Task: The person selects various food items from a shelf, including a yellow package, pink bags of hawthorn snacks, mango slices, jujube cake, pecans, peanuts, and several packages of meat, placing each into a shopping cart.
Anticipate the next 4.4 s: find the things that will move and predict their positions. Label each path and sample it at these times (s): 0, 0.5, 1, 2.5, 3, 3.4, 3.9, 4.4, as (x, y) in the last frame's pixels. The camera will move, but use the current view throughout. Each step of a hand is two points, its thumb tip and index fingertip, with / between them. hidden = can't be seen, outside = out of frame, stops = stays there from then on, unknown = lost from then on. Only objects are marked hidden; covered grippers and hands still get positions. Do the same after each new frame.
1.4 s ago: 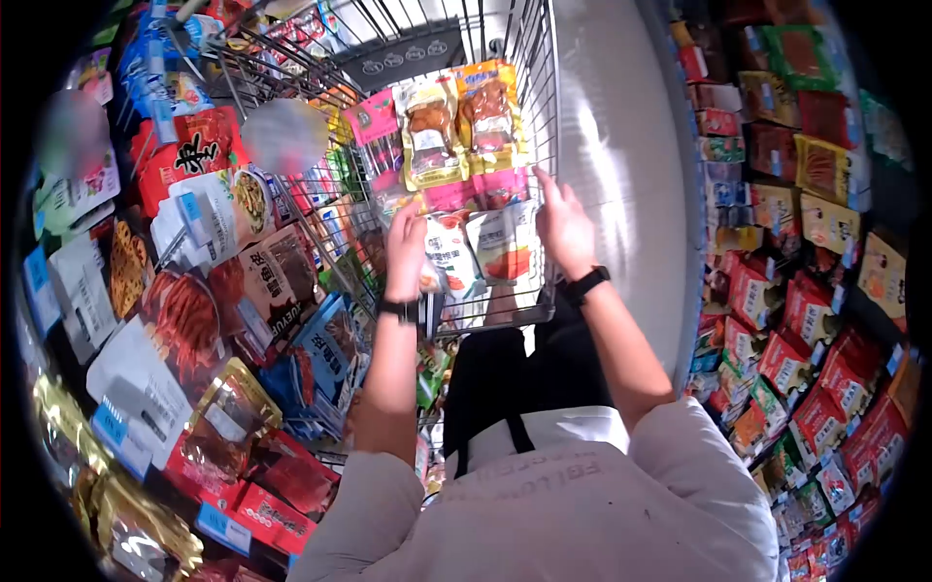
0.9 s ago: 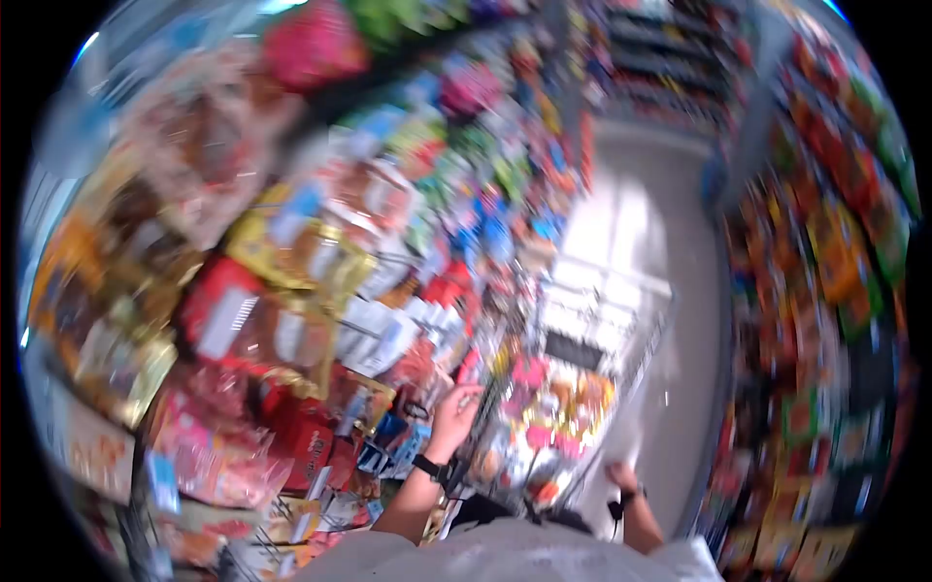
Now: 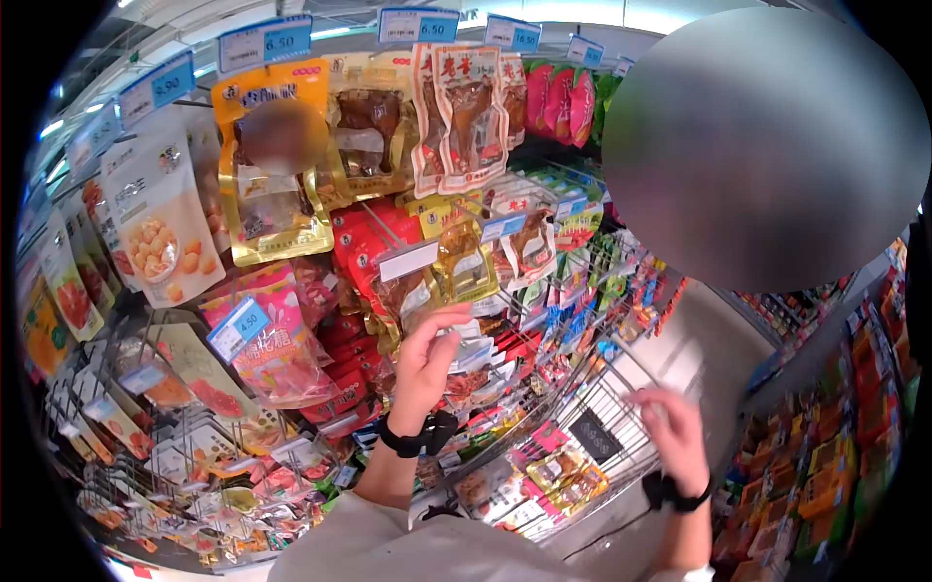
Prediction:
white and orange duck leg packet: (472, 116) (472, 116) (471, 145) (373, 295) (497, 337) (565, 358) (620, 374) (606, 415)
white and orange duck leg packet: (428, 119) hidden hidden (445, 160) (539, 265) (589, 327) (626, 377) (608, 417)

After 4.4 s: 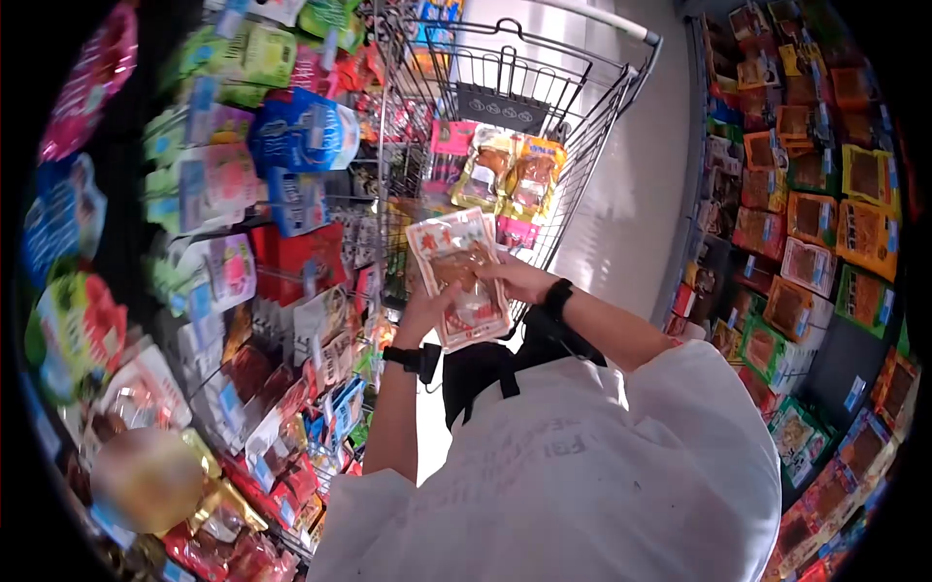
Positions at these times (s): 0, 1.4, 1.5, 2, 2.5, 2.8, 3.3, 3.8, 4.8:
white and orange duck leg packet: (462, 275) (444, 159) stops
white and orange duck leg packet: hidden hidden hidden hidden hidden hidden hidden (388, 433) (505, 221)
left hand: (452, 279)/(448, 263) (346, 427)/(345, 413) (321, 463)/(319, 450) outside outside outside outside (380, 449)/(384, 427) (494, 225)/(484, 207)
right hand: (477, 264)/(464, 249) (576, 270)/(565, 264) (587, 299)/(568, 289) unknown

